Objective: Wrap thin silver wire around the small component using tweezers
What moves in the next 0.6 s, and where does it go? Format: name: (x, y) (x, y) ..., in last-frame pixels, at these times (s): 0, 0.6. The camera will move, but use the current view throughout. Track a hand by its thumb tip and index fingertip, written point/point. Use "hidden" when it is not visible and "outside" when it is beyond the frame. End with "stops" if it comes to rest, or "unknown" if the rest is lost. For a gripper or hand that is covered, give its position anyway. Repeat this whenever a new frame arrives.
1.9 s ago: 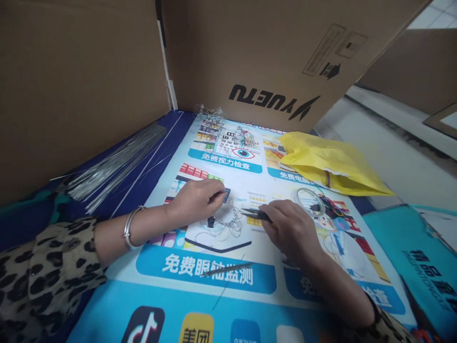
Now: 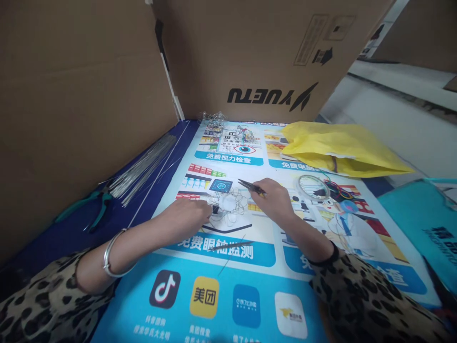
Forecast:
left hand: (206, 218)/(203, 221) (207, 203)/(206, 203)

